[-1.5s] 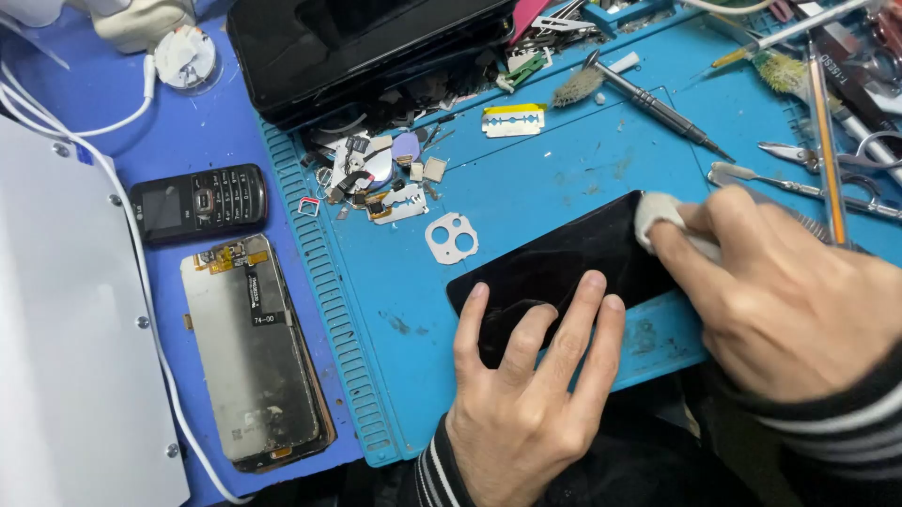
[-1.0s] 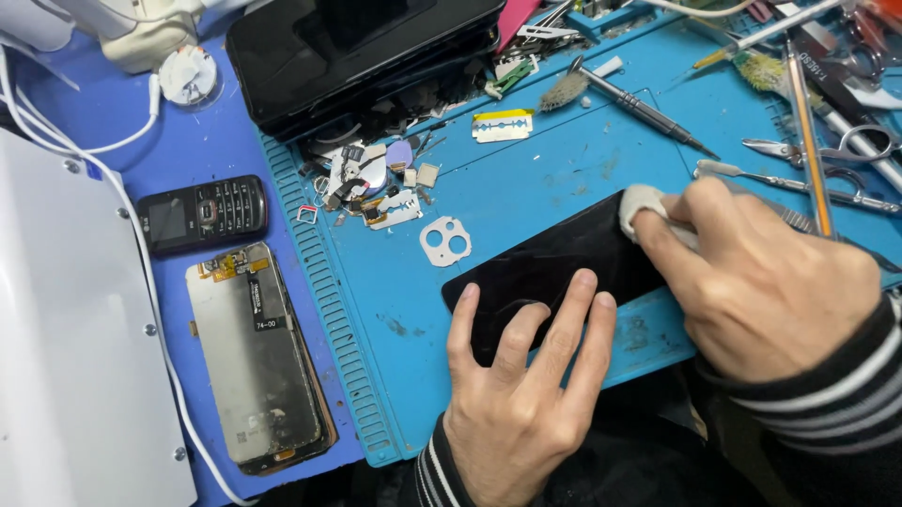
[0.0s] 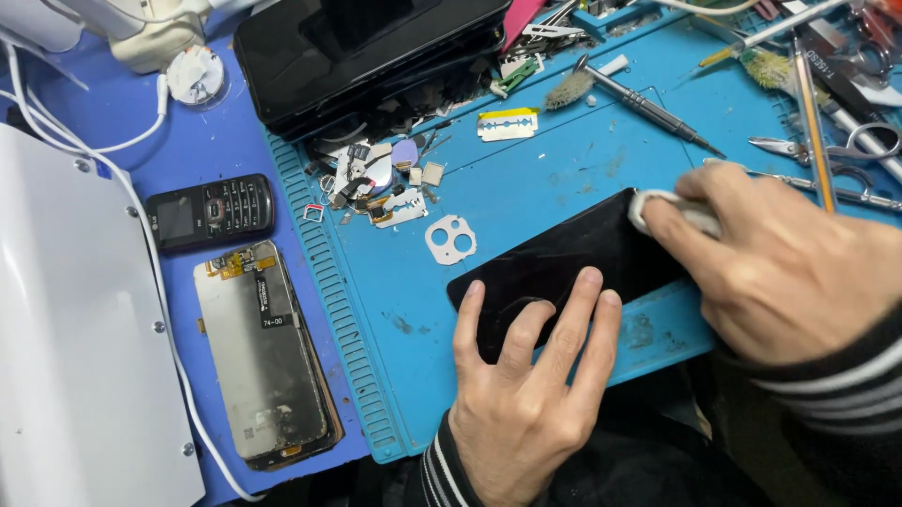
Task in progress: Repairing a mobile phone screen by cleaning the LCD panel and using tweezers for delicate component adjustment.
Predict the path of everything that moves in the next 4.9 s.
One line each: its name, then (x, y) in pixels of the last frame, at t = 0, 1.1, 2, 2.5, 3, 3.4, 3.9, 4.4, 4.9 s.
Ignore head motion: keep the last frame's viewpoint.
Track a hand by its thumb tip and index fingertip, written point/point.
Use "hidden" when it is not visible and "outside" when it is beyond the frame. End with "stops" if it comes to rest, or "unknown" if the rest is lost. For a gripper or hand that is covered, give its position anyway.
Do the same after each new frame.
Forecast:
phone LCD panel with black front and silver back: (560, 273) (557, 274) (538, 274) (536, 285) (548, 291) (559, 293) (555, 290) (543, 282) (542, 278)
grey-white cleaning cloth: (664, 210) (649, 198) (617, 224) (615, 204) (606, 216) (645, 224) (663, 230) (599, 238) (632, 228)
left hand: (598, 340)/(609, 296) (591, 342)/(600, 295) (576, 330)/(578, 293) (591, 320)/(585, 327) (606, 328)/(629, 344) (602, 334)/(615, 334) (610, 358)/(614, 320) (590, 352)/(595, 307) (586, 347)/(587, 304)
right hand: (718, 220)/(659, 183) (688, 200)/(643, 180) (670, 247)/(611, 223) (689, 242)/(605, 201) (653, 252)/(606, 216) (707, 258)/(650, 224) (726, 254)/(663, 233) (633, 251)/(596, 236) (716, 253)/(631, 227)

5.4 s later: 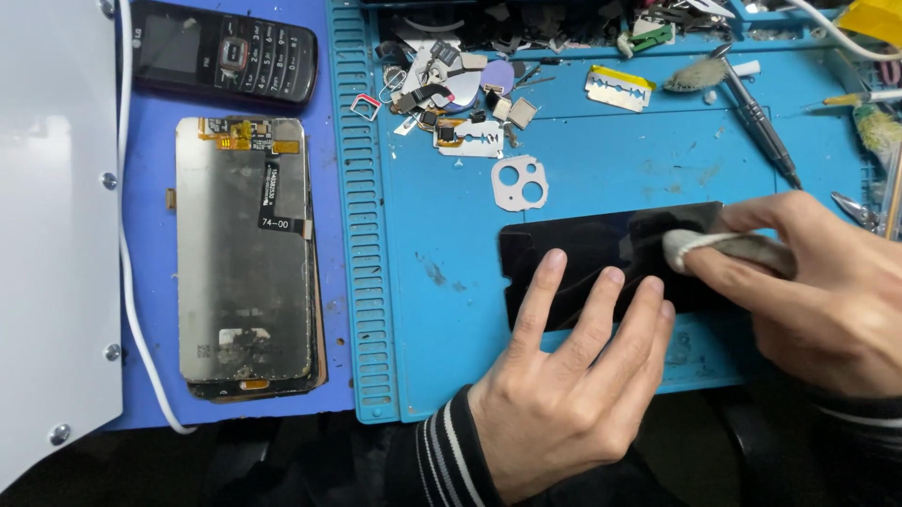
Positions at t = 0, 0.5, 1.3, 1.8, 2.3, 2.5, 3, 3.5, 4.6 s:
grey-white cleaning cloth: (696, 246) (694, 247) (693, 239) (690, 241) (691, 238) (698, 243) (706, 245) (707, 246) (673, 258)
left hand: (646, 350)/(665, 307) (648, 349)/(667, 306) (651, 354)/(672, 306) (651, 356)/(670, 308) (647, 356)/(668, 309) (649, 352)/(668, 309) (650, 352)/(669, 308) (650, 350)/(669, 307) (655, 364)/(660, 329)
right hand: (766, 293)/(702, 253) (758, 282)/(699, 253) (759, 277)/(698, 241) (754, 275)/(694, 237) (749, 265)/(696, 238) (764, 286)/(700, 246) (763, 287)/(706, 252) (750, 284)/(704, 252) (709, 279)/(664, 270)

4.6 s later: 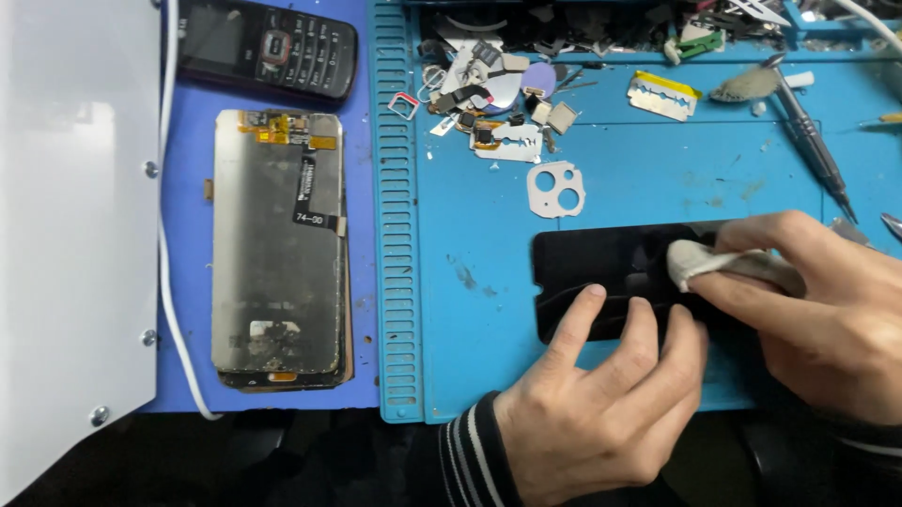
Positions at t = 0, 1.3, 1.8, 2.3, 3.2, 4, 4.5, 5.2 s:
phone LCD panel with black front and silver back: (651, 280) (658, 308) (666, 307) (754, 297) (747, 288) (848, 313) (784, 290) (769, 290)
grey-white cleaning cloth: (702, 263) (628, 257) (701, 241) (830, 240) outside (872, 287) (848, 209) (847, 205)
left hand: (681, 372)/(688, 337) (694, 371)/(725, 367) (709, 369)/(737, 377) (751, 393)/(813, 355) (735, 381)/(779, 359) (852, 417)/(886, 290) (864, 413)/(868, 297) (864, 412)/(860, 298)
right hand: (739, 287)/(693, 275) (675, 293)/(634, 273) (771, 272)/(699, 249) (894, 269)/(838, 251) outside (891, 331)/(885, 290) (871, 231)/(855, 209) (870, 229)/(860, 208)

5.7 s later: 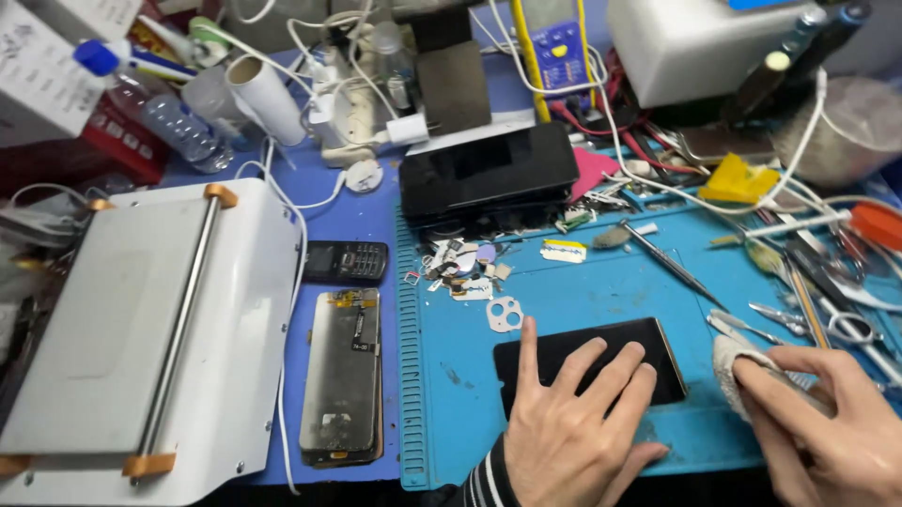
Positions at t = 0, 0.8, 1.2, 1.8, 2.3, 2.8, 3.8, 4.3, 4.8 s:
phone LCD panel with black front and silver back: (588, 369) (579, 365) (629, 425) (589, 367) (584, 373) (588, 381) stops
grey-white cleaning cloth: (741, 366) (697, 343) (721, 335) (725, 336) (721, 344) (713, 347) (679, 390) (697, 393) (564, 401)
left hand: (672, 449)/(648, 371) (583, 413)/(553, 320) (575, 441)/(555, 442) (574, 393)/(583, 370) (555, 423)/(542, 376) (615, 460)/(606, 400) outside outside outside
right hand: (758, 405)/(742, 368) (701, 378)/(698, 341) (721, 366)/(723, 330) (723, 364)/(732, 328) (716, 362)/(727, 341) (709, 358)/(709, 344) (688, 411)/(677, 389) (712, 419)/(692, 398) (610, 428)/(562, 397)

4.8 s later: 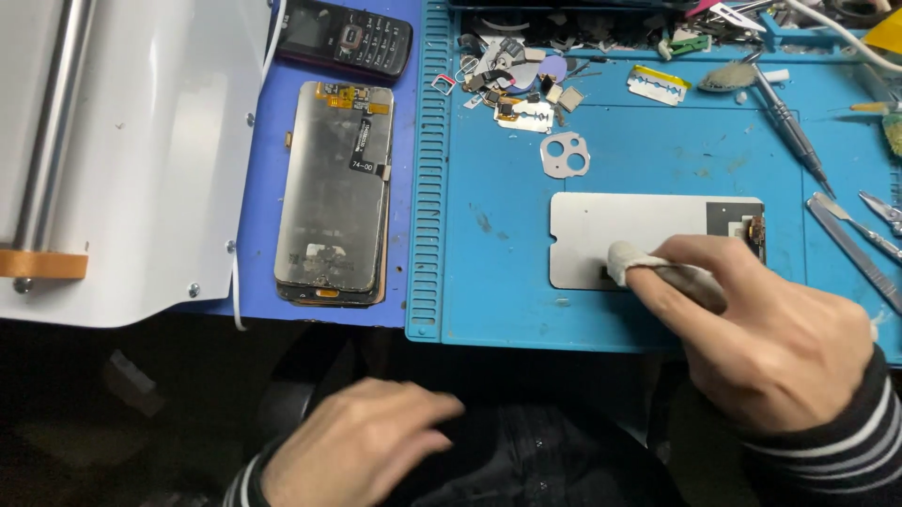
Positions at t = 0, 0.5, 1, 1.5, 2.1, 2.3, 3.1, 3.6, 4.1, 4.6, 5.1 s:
grey-white cleaning cloth: (638, 263) (593, 239) (595, 230) (595, 218) (593, 255) (580, 221) (586, 236) (571, 235) (603, 205) (588, 208) (600, 269)
left hand: (438, 442)/(449, 407) (583, 338)/(581, 273) (572, 312)/(596, 291) (597, 352)/(600, 301) (583, 324)/(603, 298) (574, 308)/(594, 280) (568, 290)/(575, 302) (569, 298)/(568, 308) (573, 293)/(572, 306) (575, 292)/(576, 304) (580, 298)/(586, 300)
right hand: (687, 299)/(640, 258) (632, 273)/(593, 236) (641, 276)/(600, 232) (630, 255)/(601, 220) (625, 306)/(589, 265) (616, 269)/(577, 223) (647, 263)/(589, 233) (617, 273)/(574, 234) (645, 226)/(608, 203) (624, 231)/(594, 208) (653, 309)/(606, 273)

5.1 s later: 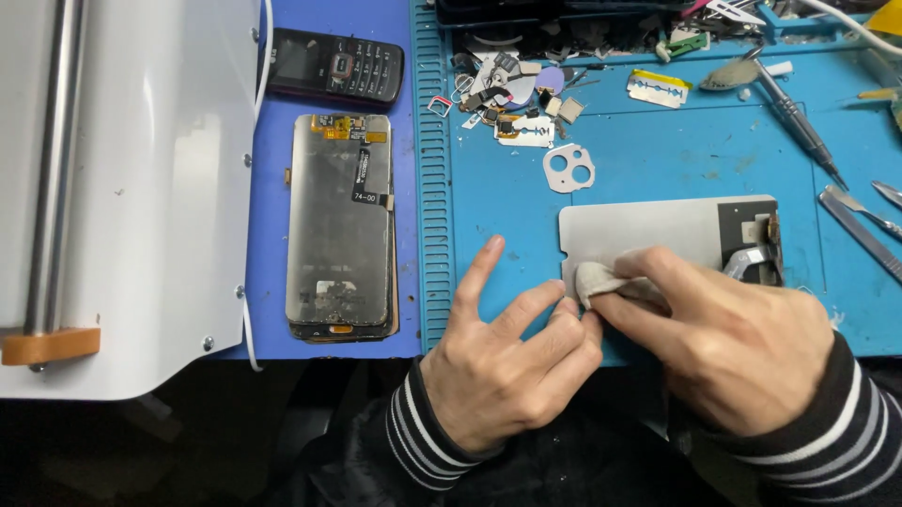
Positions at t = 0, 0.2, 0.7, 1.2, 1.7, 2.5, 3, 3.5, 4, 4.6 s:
phone LCD panel with black front and silver back: (669, 251) (671, 253) (673, 253) (682, 251) (684, 252) (690, 256) (692, 263) (699, 265) (683, 298) (740, 356)
grey-white cleaning cloth: (603, 283) (617, 222) (642, 229) (639, 274) (645, 276) (685, 271) (691, 280) outside hidden hidden
left hand: (586, 318)/(591, 320) (583, 321)/(596, 319) (584, 321)/(595, 324) (592, 329)/(600, 323) (592, 332)/(600, 326) (592, 345)/(606, 329) (598, 352)/(611, 335) (617, 381)/(611, 342) (643, 454)/(593, 387) (653, 484)/(635, 397)
right hand: (661, 320)/(610, 287) (661, 233)/(625, 220) (701, 255)/(644, 231) (678, 290)/(643, 270) (689, 326)/(644, 276) (725, 309)/(687, 266) (734, 309)/(689, 277) outside (702, 335)/(716, 228) (785, 342)/(761, 320)

